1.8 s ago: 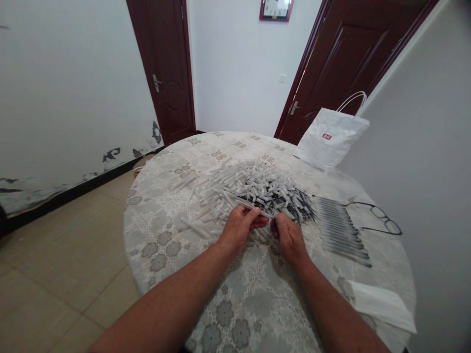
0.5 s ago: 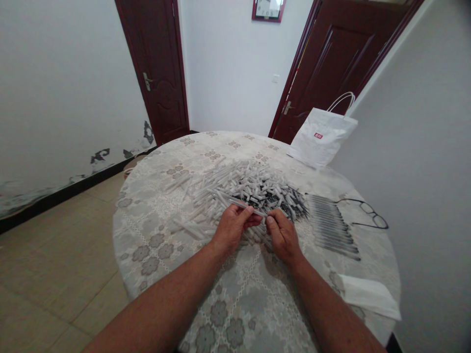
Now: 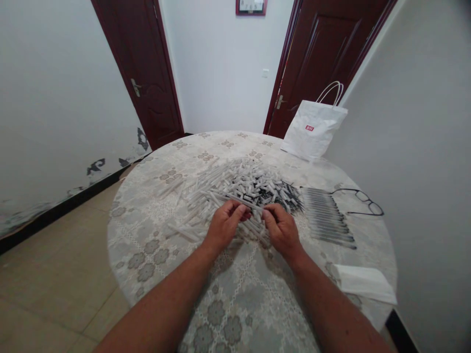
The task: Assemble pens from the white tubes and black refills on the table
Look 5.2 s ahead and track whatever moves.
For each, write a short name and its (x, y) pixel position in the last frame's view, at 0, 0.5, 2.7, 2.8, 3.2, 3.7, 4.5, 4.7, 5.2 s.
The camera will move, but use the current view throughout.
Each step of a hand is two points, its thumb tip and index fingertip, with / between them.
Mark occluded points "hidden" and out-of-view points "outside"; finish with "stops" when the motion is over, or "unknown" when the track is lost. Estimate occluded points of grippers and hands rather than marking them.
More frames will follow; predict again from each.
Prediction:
translucent white pen: (246, 203) (279, 201) (282, 208) (282, 206) (282, 206) (284, 203) (306, 198) (304, 197) (300, 197)
left hand: (245, 206)/(247, 211) (248, 222)/(252, 216) (167, 268)/(184, 266) (167, 264)/(182, 264) (166, 266)/(180, 258) (189, 256)/(189, 259) (259, 205)/(260, 202) (276, 233)/(278, 231) (280, 234)/(280, 236)
right hand: (265, 213)/(262, 214) (301, 200)/(295, 197) (298, 204)/(297, 202) (299, 203)/(298, 201) (299, 202)/(297, 200) (304, 201)/(301, 199) (323, 196)/(317, 195) (323, 197)/(317, 194) (319, 196)/(312, 195)

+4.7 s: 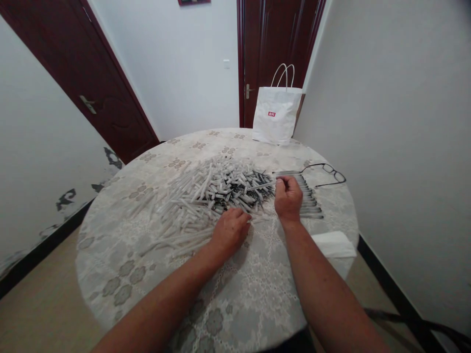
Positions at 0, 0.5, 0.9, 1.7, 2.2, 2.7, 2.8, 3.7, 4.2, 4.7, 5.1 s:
translucent white pen: (266, 184) (263, 185) (246, 195) (228, 200) (220, 204) (216, 207) (218, 210) (231, 222) (263, 221) (295, 218) (294, 218)
left hand: (248, 224)/(251, 221) (251, 224)/(253, 226) (214, 209)/(215, 205) (213, 209)/(215, 205) (204, 205)/(207, 201) (202, 205)/(205, 201) (204, 205)/(207, 202) (223, 216)/(227, 212) (228, 220)/(231, 221) (225, 218)/(228, 218) (223, 217)/(225, 217)
right hand: (281, 181)/(277, 179) (277, 181)/(273, 181) (262, 186)/(261, 187) (251, 191)/(251, 193) (240, 205)/(239, 203) (234, 207)/(235, 209) (235, 208)/(238, 211) (241, 224)/(240, 226) (273, 223)/(271, 223) (303, 221)/(302, 220) (301, 218)/(302, 220)

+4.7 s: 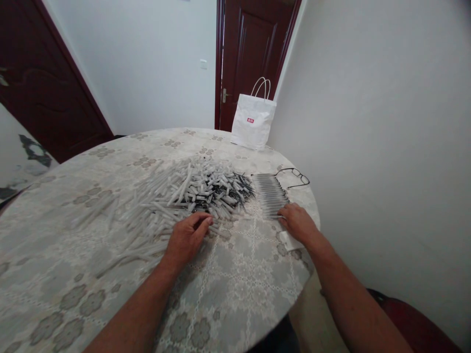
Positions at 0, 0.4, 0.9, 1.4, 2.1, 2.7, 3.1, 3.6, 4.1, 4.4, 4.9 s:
translucent white pen: (274, 217) (274, 217) (279, 219) (285, 221) stops
left hand: (211, 220)/(212, 220) (208, 219)/(209, 220) (204, 217)/(206, 217) (202, 218)/(206, 218) (204, 218)/(207, 219) (199, 216)/(202, 214) unknown
right hand: (280, 219)/(279, 218) (278, 216)/(279, 218) (266, 211)/(267, 213) (240, 207)/(237, 205) (242, 208)/(243, 204) (246, 204)/(241, 199) (237, 201)/(236, 194) (233, 207)/(233, 205) (237, 201)/(238, 201) stops

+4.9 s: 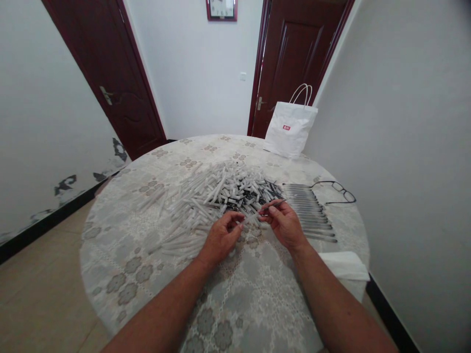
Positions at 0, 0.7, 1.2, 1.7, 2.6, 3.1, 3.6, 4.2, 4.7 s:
translucent white pen tube: (238, 222) (237, 223) (237, 222) (233, 219) (206, 207) (208, 208) (214, 210) (220, 212) (224, 213)
thin black pen refill: (271, 204) (272, 204) (252, 220) hidden hidden hidden hidden hidden hidden
small black pen tip: hidden hidden hidden hidden hidden hidden (242, 205) (239, 216) (241, 216)
left hand: (242, 226)/(244, 219) (244, 225)/(244, 221) (243, 223)/(241, 217) (245, 222)/(245, 222) (203, 205)/(208, 210) (205, 205)/(211, 210) (212, 206)/(217, 210) (221, 208)/(223, 213) (223, 208)/(225, 213)
right hand: (271, 208)/(271, 207) (275, 206)/(273, 199) (255, 221)/(252, 220) (249, 224)/(245, 216) (243, 206)/(239, 204) (240, 208)/(238, 204) (244, 209)/(242, 208) (242, 219)/(238, 217) (241, 217)/(241, 216)

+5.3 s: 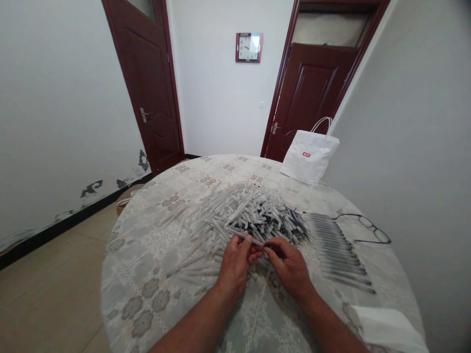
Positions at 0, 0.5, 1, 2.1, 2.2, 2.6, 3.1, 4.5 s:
left hand: (251, 236)/(252, 240) (252, 235)/(251, 238) (255, 236)/(252, 237) (256, 238)/(254, 239) (256, 238)/(254, 240) (257, 239)/(255, 240) (259, 240)/(256, 242) (261, 241)/(258, 243)
right hand: (268, 250)/(265, 246) (268, 249)/(266, 246) (270, 248)/(268, 244) (273, 249)/(271, 244) (272, 250)/(271, 246) (274, 249)/(273, 254) stops

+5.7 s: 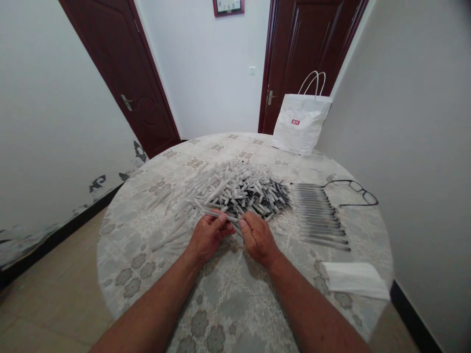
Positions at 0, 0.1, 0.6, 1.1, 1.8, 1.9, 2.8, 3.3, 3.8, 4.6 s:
translucent white pen tube: (223, 216) (224, 216) (247, 209) (273, 200) (246, 231) (245, 231) (249, 206) (245, 208) (238, 211) (237, 211)
left hand: (225, 217)/(224, 218) (226, 217)/(225, 218) (225, 219)/(226, 221) (227, 245)/(229, 243) (214, 263)/(215, 261) (215, 263)/(217, 261) (224, 211)/(227, 208) (222, 214)/(224, 211) (220, 211)/(224, 208) (220, 209)/(225, 207)
right hand: (243, 223)/(241, 228) (242, 224)/(240, 223) (264, 209)/(261, 208) (297, 193)/(294, 198) (261, 216)/(263, 218) (259, 217)/(262, 219) (273, 203)/(272, 203) (268, 205)/(268, 205) (255, 215)/(255, 211) (253, 215)/(252, 218)

